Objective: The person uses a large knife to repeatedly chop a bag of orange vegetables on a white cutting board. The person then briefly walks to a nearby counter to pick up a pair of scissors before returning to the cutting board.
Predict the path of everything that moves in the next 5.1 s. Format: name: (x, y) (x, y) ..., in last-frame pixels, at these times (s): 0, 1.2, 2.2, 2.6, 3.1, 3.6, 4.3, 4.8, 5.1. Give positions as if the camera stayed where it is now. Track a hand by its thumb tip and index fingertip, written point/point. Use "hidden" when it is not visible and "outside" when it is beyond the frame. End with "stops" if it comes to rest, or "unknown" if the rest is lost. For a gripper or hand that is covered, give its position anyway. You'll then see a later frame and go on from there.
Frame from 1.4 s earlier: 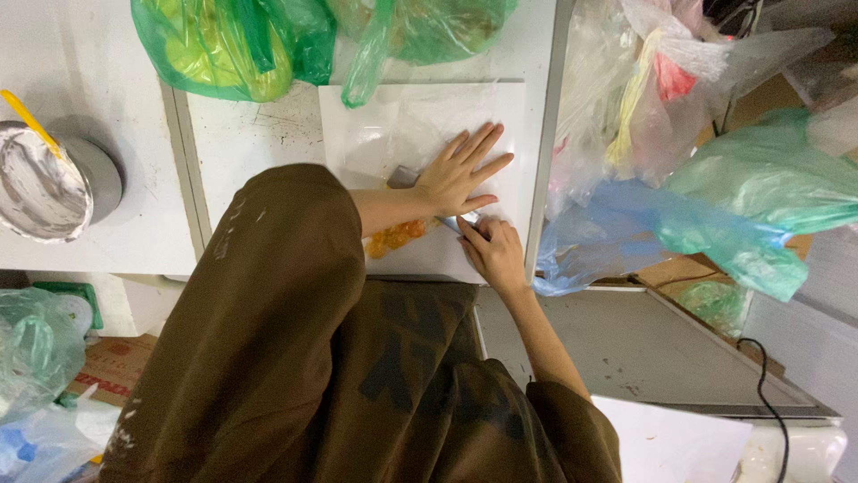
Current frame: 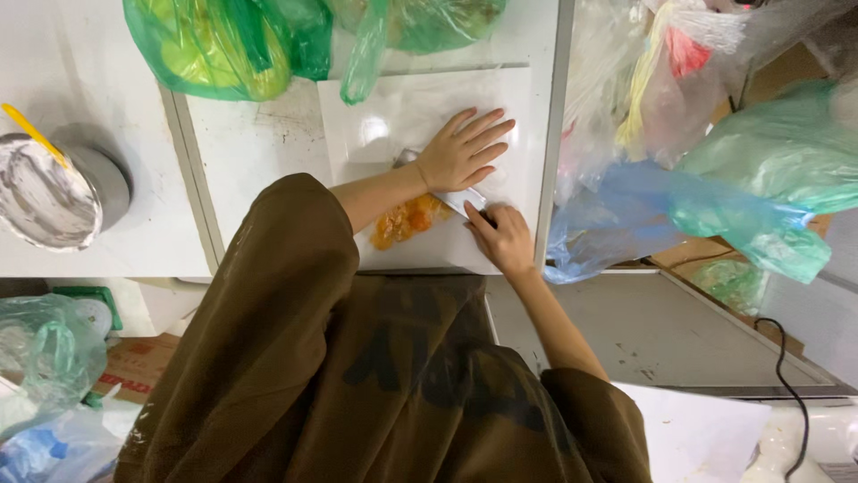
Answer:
large knife with black handle: (456, 199) (400, 249) (410, 233) (407, 235) (402, 240) (410, 246) (464, 209) (468, 205) (466, 197)
clear plastic bag of orange food: (418, 212) (418, 212) (441, 178) (436, 181) (416, 176) (417, 174) (414, 165) (427, 144) (425, 151)
left hand: (491, 170)/(501, 148) (366, 188)/(363, 164) (433, 194)/(436, 159) (430, 194)/(432, 159) (451, 201)/(451, 167) (462, 231)/(466, 177) (376, 138)/(359, 134) (415, 147)/(397, 111) (418, 144)/(399, 127)
right hand: (469, 225)/(465, 204) (416, 279)/(408, 259) (420, 259)/(416, 239) (423, 258)/(417, 239) (421, 266)/(416, 246) (425, 270)/(421, 250) (462, 255)/(472, 229) (468, 251)/(477, 227) (467, 247)/(476, 222)

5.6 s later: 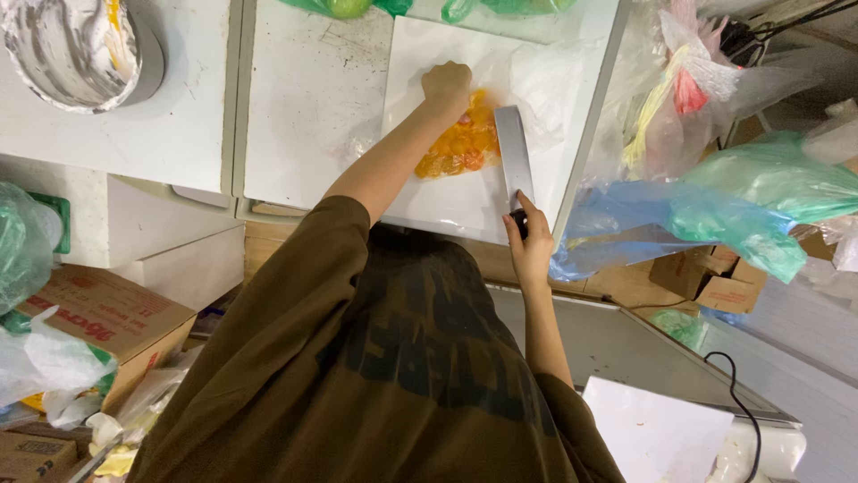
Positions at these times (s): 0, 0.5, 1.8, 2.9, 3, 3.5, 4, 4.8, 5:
large knife with black handle: (516, 172) (508, 170) (506, 177) (489, 199) (479, 206) (460, 202) (461, 206) (455, 215) (456, 214)
left hand: (457, 117)/(456, 94) (457, 115)/(458, 100) (460, 162)/(462, 107) (445, 167)/(472, 94) (446, 163)/(468, 90) (445, 178)/(474, 101) (441, 194)/(464, 119) (437, 200)/(450, 112) (439, 201)/(449, 112)
right hand: (506, 218)/(520, 195) (502, 215)/(515, 192) (502, 223)/(515, 199) (487, 242)/(499, 219) (482, 251)/(492, 227) (480, 252)/(481, 229) (483, 250)/(483, 232) stops

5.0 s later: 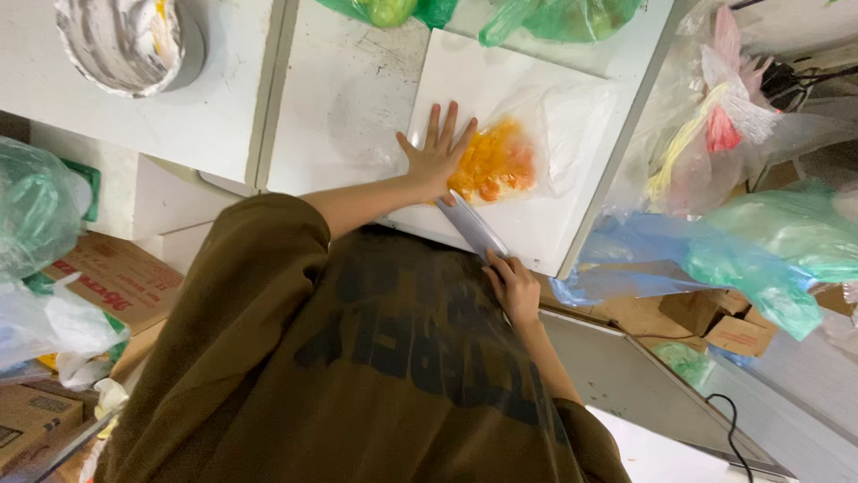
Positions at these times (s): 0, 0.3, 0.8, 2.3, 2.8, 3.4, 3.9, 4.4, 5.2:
large knife with black handle: (468, 224) (470, 226) (513, 220) (544, 232) (551, 161) (539, 156) (530, 159) (524, 154) (518, 156)
clear plastic bag of orange food: (491, 160) (491, 160) (491, 160) (515, 163) (506, 178) (486, 166) (485, 173) (500, 161) (504, 162)
left hand: (452, 209)/(473, 122) (455, 206)/(474, 122) (505, 192)/(545, 111) (506, 178)/(517, 143) (510, 202)/(529, 135) (500, 217)/(517, 182) (495, 134)/(514, 102) (505, 190)/(510, 175) (514, 185)/(515, 174)
right hand: (485, 268)/(490, 249) (491, 272)/(496, 251) (519, 268)/(529, 250) (534, 262)/(551, 250) (547, 194)/(557, 192) (541, 184)/(550, 186) (531, 193)/(537, 193) (524, 190)/(533, 189) (518, 192)/(526, 188)

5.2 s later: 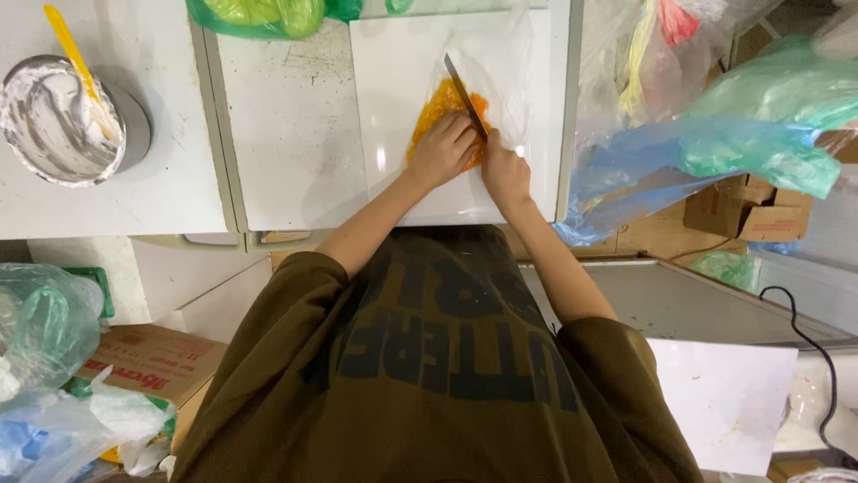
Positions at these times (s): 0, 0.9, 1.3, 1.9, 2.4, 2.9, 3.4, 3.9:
large knife with black handle: (473, 113) (464, 117) (462, 110) (412, 183) (406, 173) (394, 169) (469, 180) (462, 150)
clear plastic bag of orange food: (450, 118) (451, 122) (448, 123) (442, 128) (440, 126) (436, 132) (439, 121) (405, 131)
left hand: (477, 142)/(474, 130) (457, 161)/(442, 116) (451, 159)/(434, 115) (394, 216)/(400, 196) (388, 214)/(397, 195) (382, 215)/(391, 198) (426, 188)/(438, 149) (435, 150)/(455, 112)
right hand: (487, 148)/(493, 141) (484, 149)/(488, 129) (481, 144)/(490, 137) (432, 209)/(441, 208) (424, 205)/(431, 201) (411, 200)/(417, 193) (464, 211)/(471, 210) (469, 183)/(477, 181)

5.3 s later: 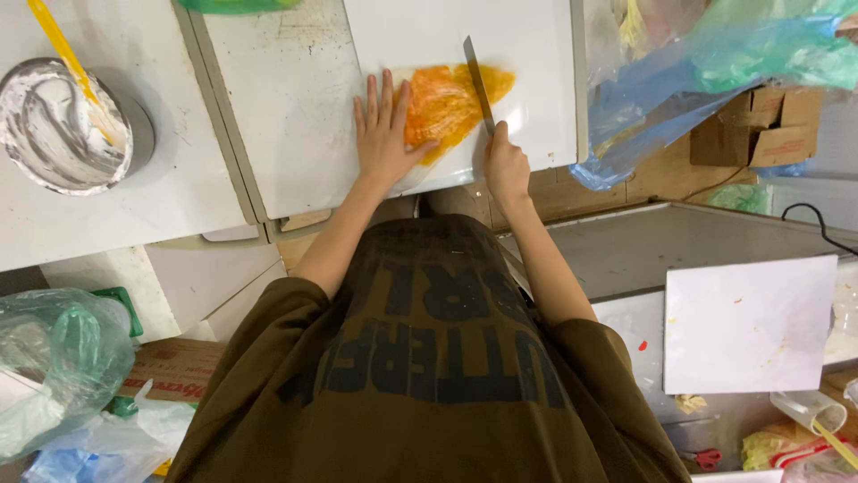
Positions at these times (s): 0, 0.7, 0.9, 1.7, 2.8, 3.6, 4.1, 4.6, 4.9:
large knife with black handle: (484, 103) (477, 100) (467, 106) (454, 101) (430, 119) (439, 111) (428, 104) (498, 111) (500, 96)
clear plastic bag of orange food: (445, 103) (445, 105) (445, 105) (441, 98) (456, 87) (453, 93) (440, 97) (454, 96) (447, 92)
left hand: (437, 144)/(402, 82) (440, 154)/(393, 94) (440, 155)/(393, 95) (423, 166)/(382, 103) (432, 170)/(402, 126) (400, 128)/(395, 99) (408, 139)/(398, 104) (445, 161)/(462, 78) (467, 148)/(443, 73)
right hand: (493, 137)/(500, 133) (488, 134)/(495, 130) (480, 136)/(486, 132) (464, 134)/(473, 126) (446, 151)/(452, 134) (454, 142)/(462, 132) (452, 137)/(453, 123) (501, 140)/(509, 139) (510, 128)/(519, 126)

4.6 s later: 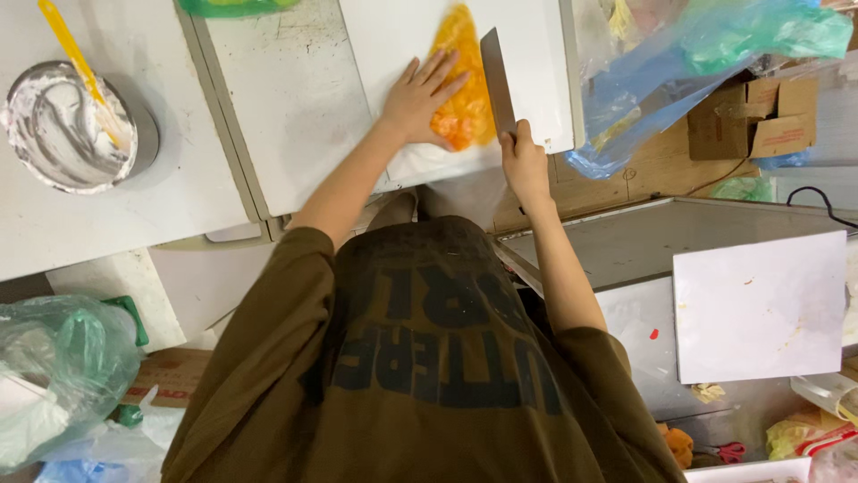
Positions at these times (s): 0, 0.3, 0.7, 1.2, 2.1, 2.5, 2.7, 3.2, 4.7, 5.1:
large knife with black handle: (503, 105) (503, 91) (492, 93) (482, 88) (468, 94) (463, 93) (463, 100) (449, 98) (494, 119) (486, 113)
clear plastic bag of orange food: (459, 91) (452, 86) (444, 86) (441, 87) (439, 73) (440, 69) (443, 70) (446, 61) (436, 98) (446, 93)
left hand: (450, 156)/(466, 73) (471, 143)/(447, 68) (454, 160)/(441, 96) (454, 159)/(439, 99) (443, 146)/(446, 121) (438, 155)/(445, 135) (437, 156)/(444, 138) (439, 152)/(445, 136) (477, 154)/(472, 124) (444, 164)/(443, 119)
right hand: (506, 134)/(513, 133) (514, 123)/(523, 120) (503, 121)/(512, 119) (497, 122)/(504, 114) (481, 127)/(489, 119) (477, 127)/(485, 120) (477, 132)/(485, 124) (466, 133)/(472, 126) (503, 150)/(512, 150) (497, 144)/(506, 143)

